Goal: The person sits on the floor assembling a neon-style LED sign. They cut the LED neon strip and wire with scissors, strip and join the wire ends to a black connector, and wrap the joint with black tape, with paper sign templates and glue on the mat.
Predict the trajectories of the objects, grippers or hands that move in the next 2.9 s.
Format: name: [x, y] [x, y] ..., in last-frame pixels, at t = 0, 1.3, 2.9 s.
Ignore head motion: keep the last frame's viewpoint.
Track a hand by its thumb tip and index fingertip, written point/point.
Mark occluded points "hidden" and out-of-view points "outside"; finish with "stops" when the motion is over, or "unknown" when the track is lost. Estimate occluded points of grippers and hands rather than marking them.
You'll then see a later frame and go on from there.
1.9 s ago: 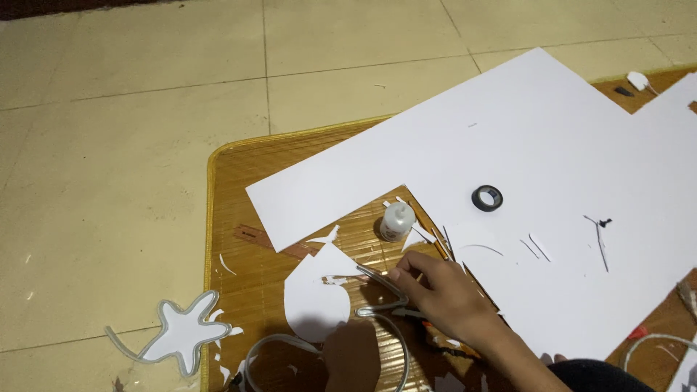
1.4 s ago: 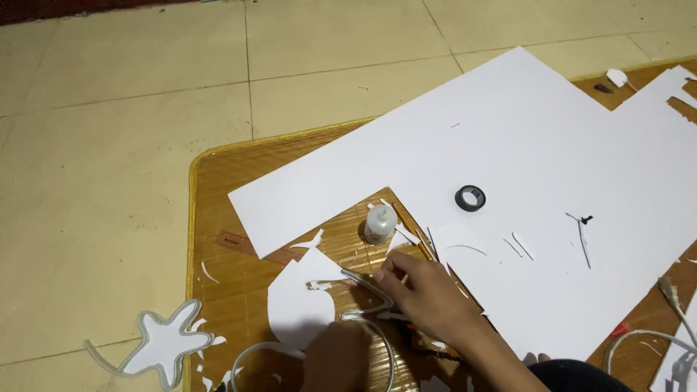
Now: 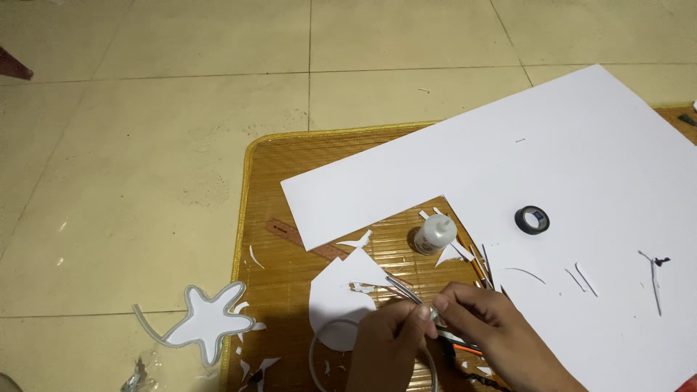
left hand: [421, 311]/[427, 339] [427, 321]/[433, 346] [426, 327]/[432, 345]
right hand: [438, 300]/[431, 333] [441, 313]/[440, 343] [439, 319]/[440, 346]

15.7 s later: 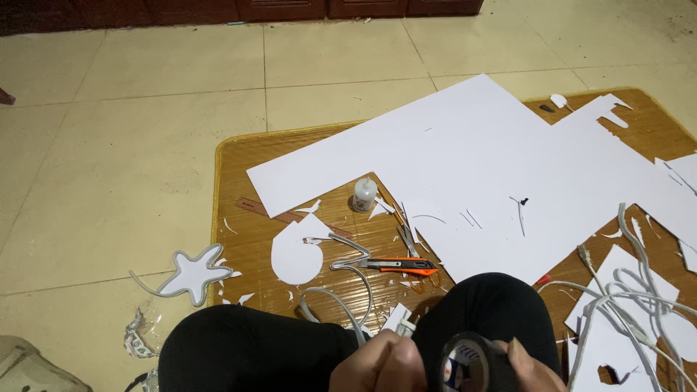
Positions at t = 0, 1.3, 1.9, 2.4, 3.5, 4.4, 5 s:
grey-white LED neon strip: [346, 310] [334, 304] [334, 306] [333, 307] [325, 317] [327, 324] [331, 321]
black electrical tape roll: hidden [417, 336] [423, 332] [420, 323] [406, 318] [398, 321] [400, 315]
left hand: [403, 343]/[416, 373] [425, 359]/[420, 345] [430, 367]/[429, 346] [420, 368]/[422, 344] [411, 366]/[425, 344] [407, 365]/[416, 333] [409, 360]/[414, 327]

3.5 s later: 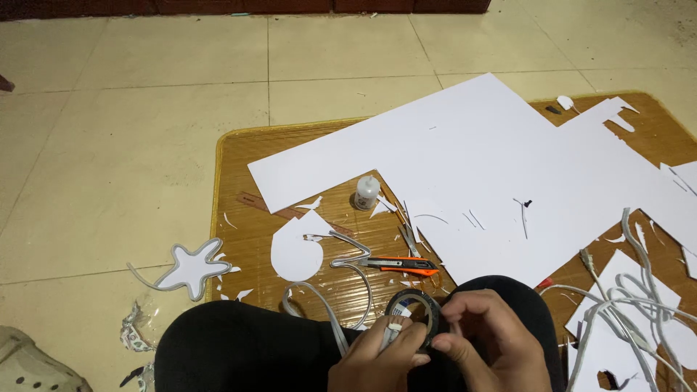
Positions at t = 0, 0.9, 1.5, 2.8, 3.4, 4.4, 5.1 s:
left hand: [416, 364]/[431, 342] [411, 362]/[421, 331] [414, 358]/[419, 325] [418, 360]/[422, 331] [424, 352]/[430, 331] [422, 348]/[422, 327] [406, 346]/[414, 328]
right hand: [434, 343]/[445, 319] [424, 342]/[437, 341] [427, 333]/[434, 314] [425, 342]/[442, 320] [452, 321]/[448, 321] [438, 326]/[437, 313] [442, 322]/[439, 322]

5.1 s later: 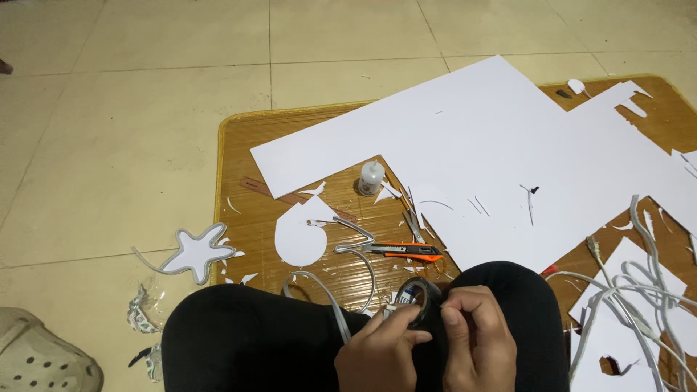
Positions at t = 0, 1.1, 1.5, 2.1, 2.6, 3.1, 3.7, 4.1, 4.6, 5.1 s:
grey-white LED neon strip: [335, 307] [315, 265] [353, 269] [331, 218] [319, 203] [321, 206] [334, 208] [343, 206] [341, 211] [344, 213]
black electrical tape roll: [418, 302] [425, 294] [414, 300] [382, 218] [361, 210] [357, 211] hidden hidden hidden hidden
left hand: [410, 335]/[418, 317] [351, 292]/[337, 281] [348, 273]/[346, 257] [333, 206]/[334, 203] [346, 207]/[350, 208] [343, 210]/[346, 209] [336, 208]/[334, 197] [344, 214]/[345, 217] [342, 217]/[344, 204] [345, 220]/[346, 208]
right hand: [447, 312]/[444, 312] [436, 263]/[431, 269] [417, 267]/[404, 266] [367, 197]/[365, 199] [353, 217]/[355, 208] [350, 217]/[353, 193] [356, 201]/[352, 208] [355, 206]/[353, 215] stops

